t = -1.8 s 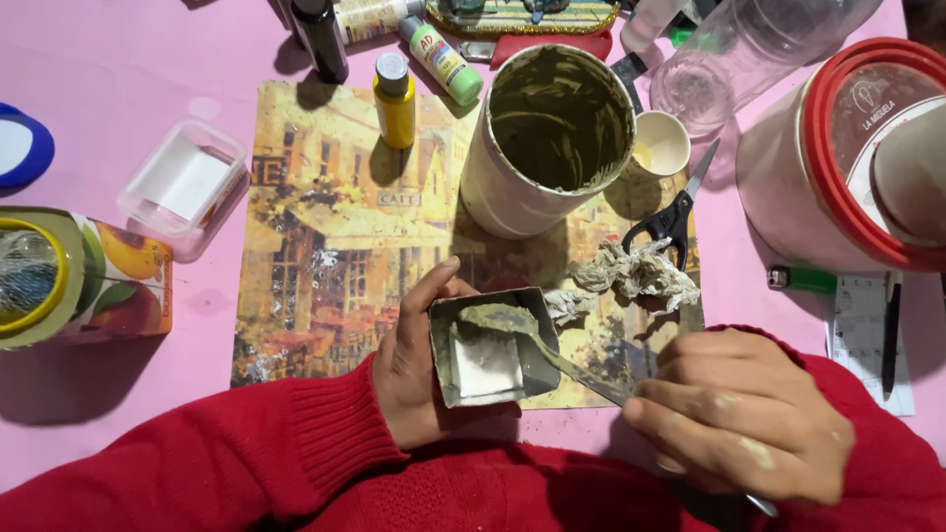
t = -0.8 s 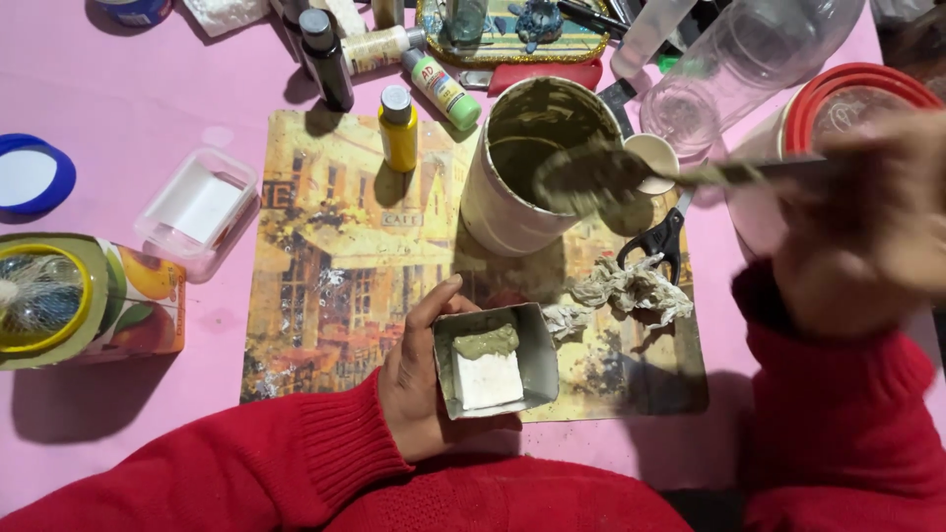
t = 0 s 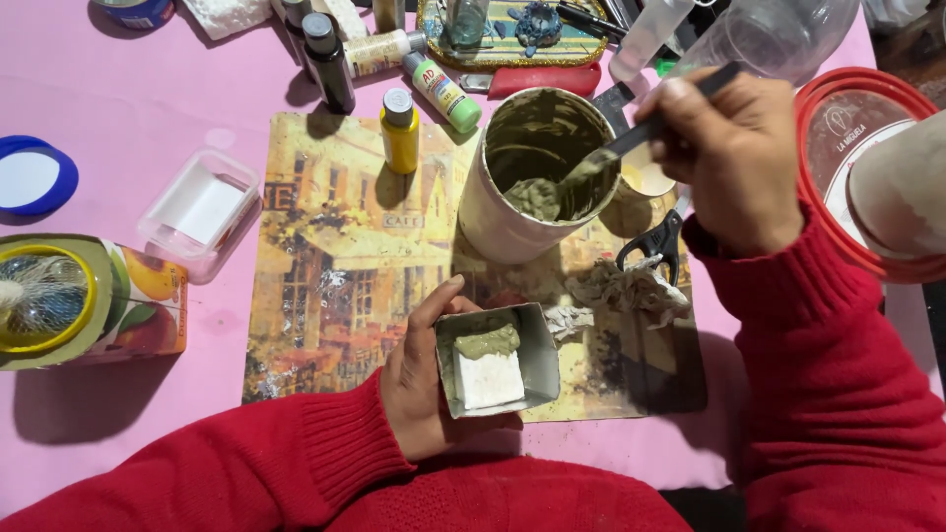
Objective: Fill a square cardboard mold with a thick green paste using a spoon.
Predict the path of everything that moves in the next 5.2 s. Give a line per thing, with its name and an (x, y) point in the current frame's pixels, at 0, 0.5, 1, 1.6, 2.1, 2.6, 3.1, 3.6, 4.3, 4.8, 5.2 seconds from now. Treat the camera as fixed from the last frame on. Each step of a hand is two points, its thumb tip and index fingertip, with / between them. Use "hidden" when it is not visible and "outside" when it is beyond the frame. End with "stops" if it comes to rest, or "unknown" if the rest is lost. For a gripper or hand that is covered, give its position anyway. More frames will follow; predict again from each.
metal spoon: (618, 148) (624, 126) (642, 162) (628, 244) (645, 229) (729, 178) (697, 290) (635, 356) (631, 435) (621, 427) (609, 418)
white cylindrical tub of green paste: (537, 174) (537, 174) (565, 180) (578, 176) (568, 151) (564, 131) (546, 166) stops
left hand: (419, 298)/(484, 320) (472, 240)/(431, 150) (540, 259)/(515, 96) (550, 214)/(535, 134) (559, 211)/(517, 106) (551, 230)/(500, 78) (490, 221)/(464, 110) (498, 450)/(431, 273) (437, 300)/(485, 301) (434, 292)/(487, 312) (433, 291)/(485, 310)
right hand: (673, 85)/(648, 113) (673, 88)/(652, 107) (621, 115)/(618, 109) (657, 244)/(629, 217) (718, 236)/(685, 225) (838, 196)/(800, 193) (837, 260)/(783, 278) (715, 385)/(695, 363) (704, 485)/(704, 450) (677, 465)/(681, 434) (643, 465)/(655, 433)

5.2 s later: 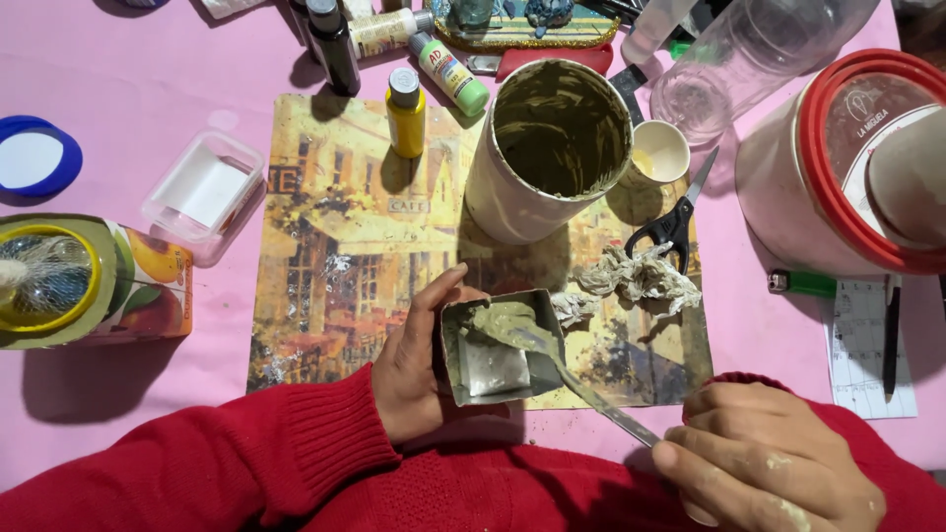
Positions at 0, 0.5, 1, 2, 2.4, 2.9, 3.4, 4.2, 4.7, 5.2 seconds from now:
metal spoon: (609, 411) (607, 405) (597, 399) (616, 412) (602, 439) (596, 411) (611, 423) (610, 420) (616, 418) (627, 404)
left hand: (435, 276)/(487, 298) (434, 281)/(486, 297) (437, 281)/(491, 300) (456, 310)/(492, 299) (453, 312)/(490, 296) (441, 279)/(496, 303) (479, 361)/(484, 295) (499, 461)/(463, 277) (499, 420)/(488, 252) (496, 404)/(504, 285)
right hand: (642, 459)/(655, 428) (631, 455)/(643, 417) (628, 450)/(639, 414) (639, 461)/(657, 426) (648, 489)/(661, 474) (633, 479)/(640, 438) (649, 467)/(659, 444) (649, 462)/(666, 427) (643, 461)/(659, 427) (685, 442)/(696, 417)

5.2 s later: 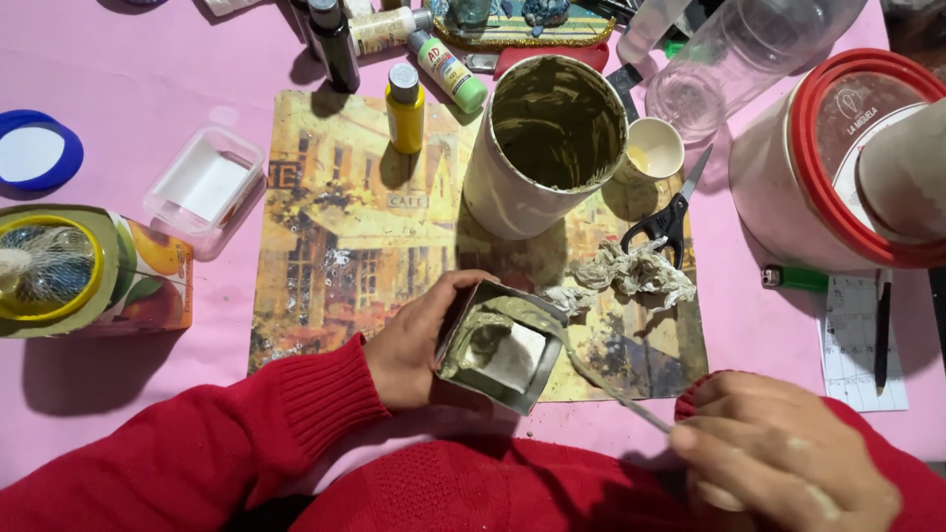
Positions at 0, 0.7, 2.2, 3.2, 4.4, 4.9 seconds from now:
metal spoon: (624, 402) (629, 408) (660, 400) (651, 407) (618, 415) (615, 405)
left hand: (494, 405)/(500, 286) (501, 391)/(491, 285) (495, 388)/(494, 288) (471, 381)/(507, 261) (486, 407)/(498, 273) (475, 417)/(491, 284)
right hand: (681, 439)/(691, 414) (695, 443)/(711, 422) (765, 471)/(765, 431) (747, 456)/(751, 439) (648, 445)/(660, 422) (633, 461)/(647, 422)

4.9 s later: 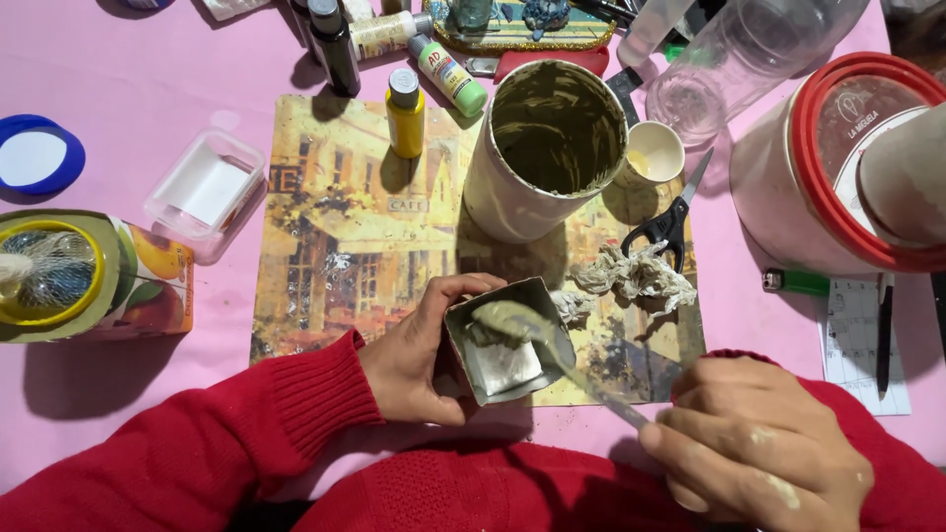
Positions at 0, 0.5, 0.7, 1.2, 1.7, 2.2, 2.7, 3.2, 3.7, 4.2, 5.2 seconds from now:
metal spoon: (609, 402) (635, 385) (611, 396) (668, 376) (658, 280) (655, 287) (661, 289) (663, 316) (681, 297) (677, 316) (681, 314)
left hand: (472, 417)/(487, 284) (491, 410)/(482, 277) (491, 409)/(485, 279) (450, 522)/(506, 294) (496, 518)/(631, 336) (482, 475)/(595, 335) (468, 435)/(551, 320) (462, 461)/(539, 340) (465, 426)/(508, 317) (472, 457)/(540, 315) (454, 450)/(524, 329)
right hand: (627, 457)/(641, 418) (704, 434)/(686, 393) (669, 452)/(658, 410) (761, 389)/(724, 360) (724, 230)/(686, 245) (713, 245)/(675, 260) (713, 254)/(690, 258) (721, 285)/(692, 285) (751, 270)/(729, 268) (751, 293)/(728, 287) (759, 293)/(728, 290)

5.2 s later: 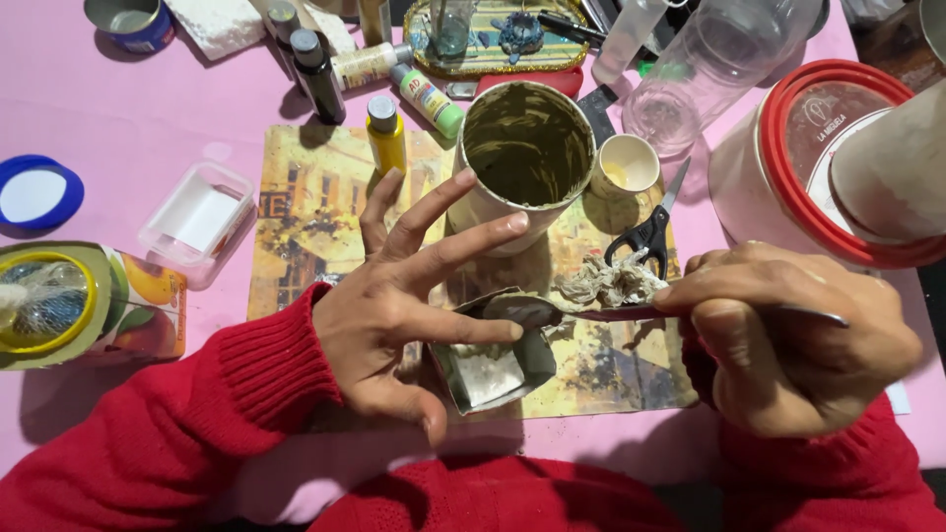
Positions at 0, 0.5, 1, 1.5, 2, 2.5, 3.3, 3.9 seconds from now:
metal spoon: (643, 312) (639, 317) (693, 302) (674, 349) (617, 414) (653, 420) (689, 412) (657, 357)
left hand: (442, 450)/(508, 337) (463, 439)/(524, 317) (444, 452)/(508, 333) (373, 391)/(498, 337) (447, 499)/(540, 321) (463, 498)/(525, 317) (424, 396)/(509, 305) (464, 344)/(512, 304)
right hand: (706, 288)/(685, 288) (698, 291)/(674, 291) (783, 280)/(746, 274) (786, 361)/(740, 352) (636, 467)/(637, 436) (727, 500)/(725, 464) (791, 464)/(790, 431) (758, 326)/(730, 311)

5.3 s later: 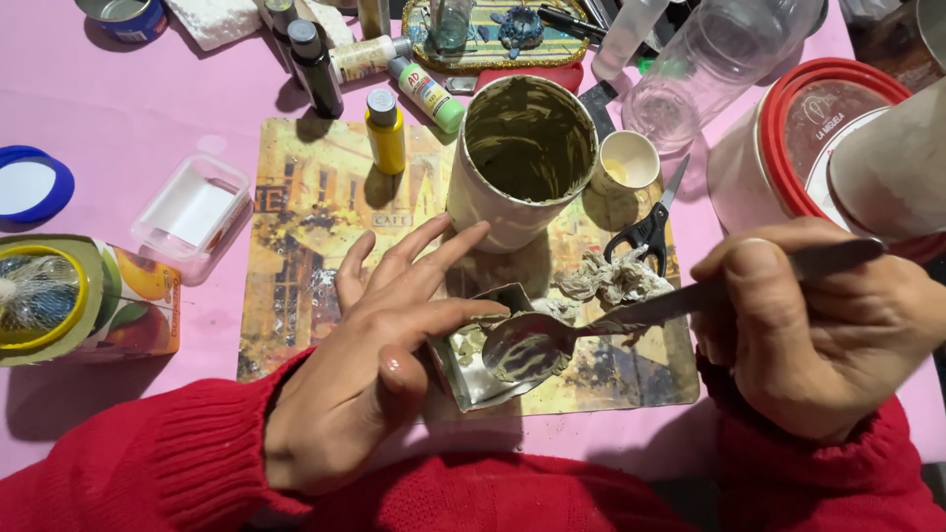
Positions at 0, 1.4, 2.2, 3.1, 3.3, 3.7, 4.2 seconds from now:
metal spoon: (665, 306) (652, 360) (587, 387) (691, 311) (759, 171) (770, 92) (667, 156)
white cylindrical tub of green paste: (523, 161) (523, 161) (523, 161) (523, 161) (523, 161) (536, 151) (578, 141)
left hand: (402, 367)/(507, 308) (362, 319)/(512, 311) (505, 445)/(420, 260) (481, 451)/(430, 232) (439, 276)/(344, 158) (526, 254)/(422, 58) (540, 204)/(503, 128)
right hand: (756, 241)/(724, 266) (721, 325)/(699, 326) (590, 418)/(617, 384) (865, 335)/(822, 325) outside/(898, 184) outside/(892, 98) (721, 138)/(710, 151)

